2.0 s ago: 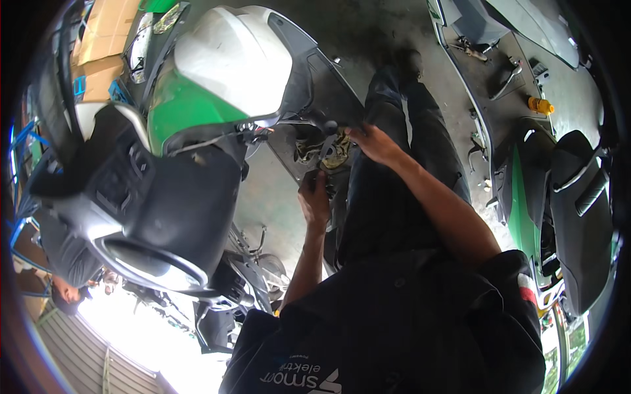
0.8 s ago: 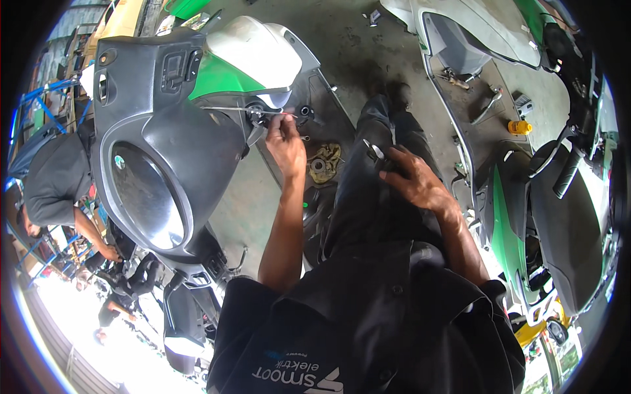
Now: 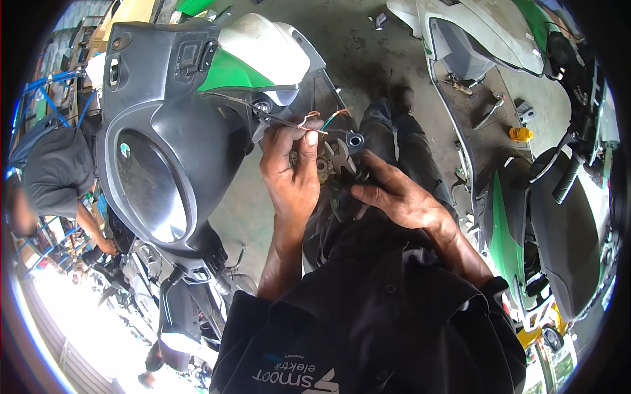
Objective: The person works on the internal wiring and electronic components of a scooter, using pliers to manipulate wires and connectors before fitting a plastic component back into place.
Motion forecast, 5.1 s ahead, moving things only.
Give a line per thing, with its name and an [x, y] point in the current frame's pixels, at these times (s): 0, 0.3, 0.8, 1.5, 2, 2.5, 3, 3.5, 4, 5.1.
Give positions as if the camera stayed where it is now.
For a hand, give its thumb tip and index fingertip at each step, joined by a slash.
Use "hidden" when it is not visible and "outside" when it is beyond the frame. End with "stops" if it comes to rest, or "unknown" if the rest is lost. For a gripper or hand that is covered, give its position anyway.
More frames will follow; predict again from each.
dark-handled cutting pliers: [347, 165] [344, 167] [341, 159] [345, 157] [348, 163] [346, 156] [342, 147] [347, 149] [352, 153] hidden
dark cable with colored wire ends: [276, 119] [276, 118] [271, 117] [266, 114] [265, 117] [263, 116] [264, 114] [267, 115] [255, 127] [242, 126]
left hand: [311, 131]/[316, 124] [313, 129]/[316, 121] [314, 128]/[315, 120] [315, 130]/[308, 125] [318, 135]/[310, 129] [316, 134]/[309, 128] [314, 130]/[307, 128] [310, 129]/[306, 127] [289, 147]/[290, 147] [297, 166]/[299, 166]
right hand: [354, 188]/[345, 156] [353, 186]/[350, 158] [338, 182]/[344, 147] [331, 180]/[335, 146] [325, 182]/[325, 166] [335, 176]/[339, 147] [337, 166]/[336, 142] [321, 161]/[326, 156] [338, 142]/[344, 142] [318, 173]/[302, 153]

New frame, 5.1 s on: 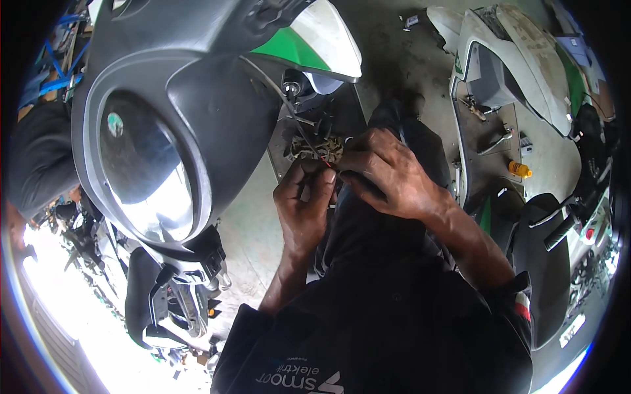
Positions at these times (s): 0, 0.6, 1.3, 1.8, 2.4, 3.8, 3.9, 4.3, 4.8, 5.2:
black electrical tape roll: hidden hidden hidden hidden hidden [365, 157] [365, 156] [372, 172] [366, 175] [361, 169]
dark cable with colored wire ends: [294, 116] [297, 129] [296, 130] [288, 131] [280, 122] [269, 100] [269, 100] [281, 102] [287, 102] [287, 130]
left hand: [329, 170]/[330, 170] [331, 185]/[326, 181] [333, 186]/[329, 183] [320, 187]/[316, 183] [305, 170]/[300, 168] [340, 173]/[339, 155] [337, 169]/[335, 152] [302, 126]/[289, 117] [312, 126]/[304, 120] [310, 169]/[310, 164]
right hand: [351, 182]/[344, 159] [339, 177]/[346, 165] [352, 179]/[345, 166] [332, 184]/[327, 173] [381, 152]/[381, 156] [363, 169]/[355, 142] [365, 169]/[358, 141] [379, 182]/[382, 163] [376, 185]/[376, 168] [369, 181]/[374, 162]

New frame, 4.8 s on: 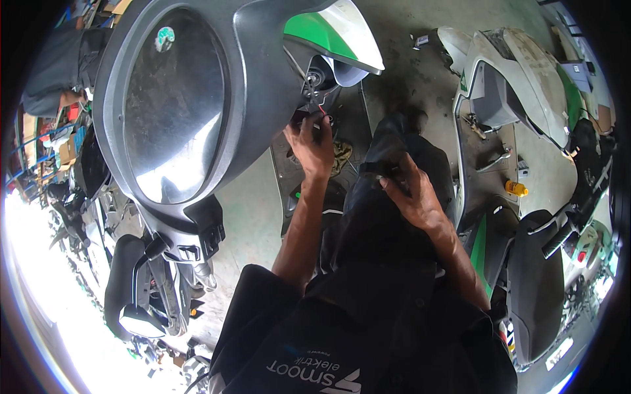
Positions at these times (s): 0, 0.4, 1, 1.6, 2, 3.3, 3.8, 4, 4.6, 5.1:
black electrical tape roll: [377, 169] [373, 162] [344, 162] [336, 166] [337, 168] [276, 179] [291, 150] [313, 171] [337, 161] [352, 166]
dark cable with colored wire ends: [308, 91] [309, 112] [308, 115] [306, 117] [305, 117] [302, 111] [306, 103] [297, 87] [309, 115] [316, 112]
left hand: [325, 121]/[318, 113] [321, 159]/[322, 155] [314, 166]/[310, 163] [314, 167]/[311, 163] [313, 167]/[314, 167] [310, 182]/[309, 179] [322, 170]/[328, 180] [320, 169]/[326, 177] [317, 167]/[322, 171] [324, 163]/[330, 167]
right hand: [386, 180]/[387, 163] [380, 174]/[385, 157] [353, 176]/[355, 146] [341, 178]/[340, 150] [345, 180]/[346, 152] [289, 192]/[291, 170] [295, 165]/[300, 150] [301, 142]/[309, 127] [344, 172]/[333, 151] [367, 184]/[355, 151]

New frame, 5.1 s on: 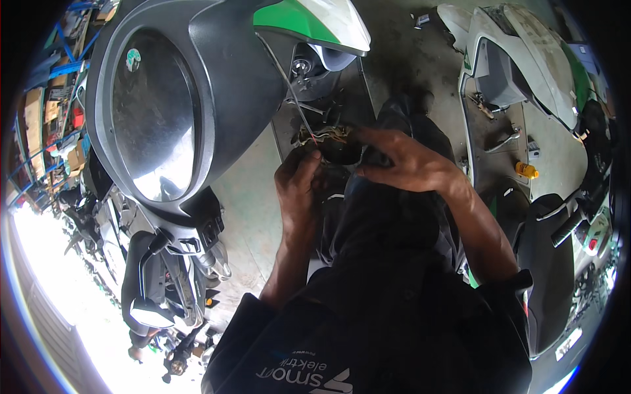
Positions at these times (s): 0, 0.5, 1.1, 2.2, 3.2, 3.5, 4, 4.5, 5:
black electrical tape roll: [343, 152] [332, 171] [275, 146] [333, 155] [269, 167] [321, 161] [330, 158] [325, 185] [266, 146]
dark cable with colored wire ends: [296, 101] [298, 105] [292, 87] [292, 101] [296, 98] [301, 107] [295, 106] [291, 108] [292, 92]
left hand: [315, 151]/[322, 154] [318, 170]/[317, 160] [299, 169]/[290, 161] [313, 148]/[312, 151] [303, 173]/[295, 170] [309, 168]/[302, 161] [305, 155]/[308, 155] [299, 170]/[304, 165] [309, 179]/[299, 168]
right hand: [359, 170]/[346, 137] [360, 182]/[343, 146] [283, 145]/[299, 133] [345, 165]/[343, 144] [274, 170]/[272, 153] [342, 125]/[342, 114] [337, 177]/[328, 146] [350, 204]/[341, 174] [281, 167]/[281, 160]

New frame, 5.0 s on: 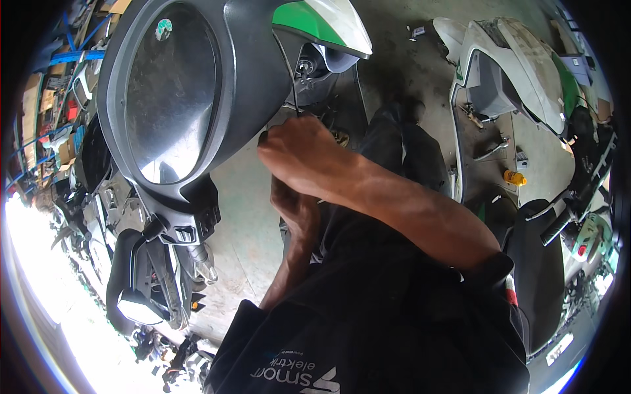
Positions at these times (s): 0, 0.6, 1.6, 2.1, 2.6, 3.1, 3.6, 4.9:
black electrical tape roll: [266, 141] [326, 152] [291, 180] [261, 143] [350, 143] [336, 166] [360, 156] [360, 122]
dark cable with colored wire ends: [294, 91] [289, 101] [282, 107] [288, 96] [290, 100] [295, 94] [301, 99] [312, 90]
left hand: [307, 174]/[296, 165] [292, 153]/[292, 151] [285, 184]/[279, 178] [301, 179]/[285, 172] [302, 151]/[298, 148] [321, 177]/[306, 142] [334, 164]/[327, 154] [326, 124]/[325, 119]
right hand: [280, 161]/[280, 155] [335, 160]/[328, 134] [316, 198]/[305, 169] [271, 165]/[274, 159] [343, 142]/[344, 130] [334, 170]/[331, 143] [348, 165]/[352, 148] [363, 146]/[370, 130]

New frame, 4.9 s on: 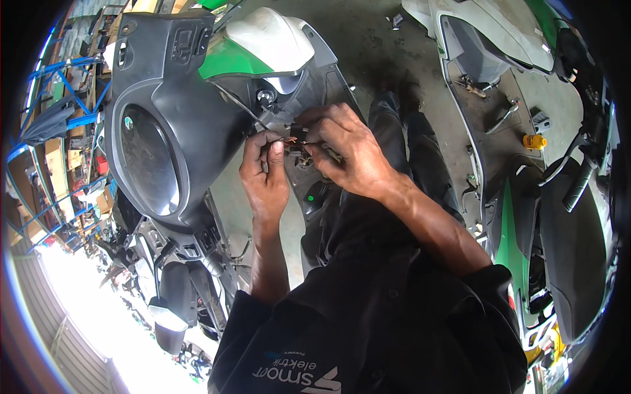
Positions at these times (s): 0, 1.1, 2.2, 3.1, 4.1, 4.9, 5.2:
black electrical tape roll: [304, 133] [312, 134] [313, 112] [313, 110] hidden hidden hidden
left hand: [279, 143]/[279, 138] [278, 141]/[272, 137] [294, 129]/[292, 129] [296, 132]/[295, 131] [295, 142]/[290, 140] [297, 140]/[294, 135] [297, 138]/[292, 133]
right hand: [315, 153]/[313, 137] [290, 139]/[295, 130] [294, 124]/[288, 111] [301, 123]/[291, 102] [308, 134]/[312, 132] [309, 137]/[313, 124] [305, 139]/[310, 137]

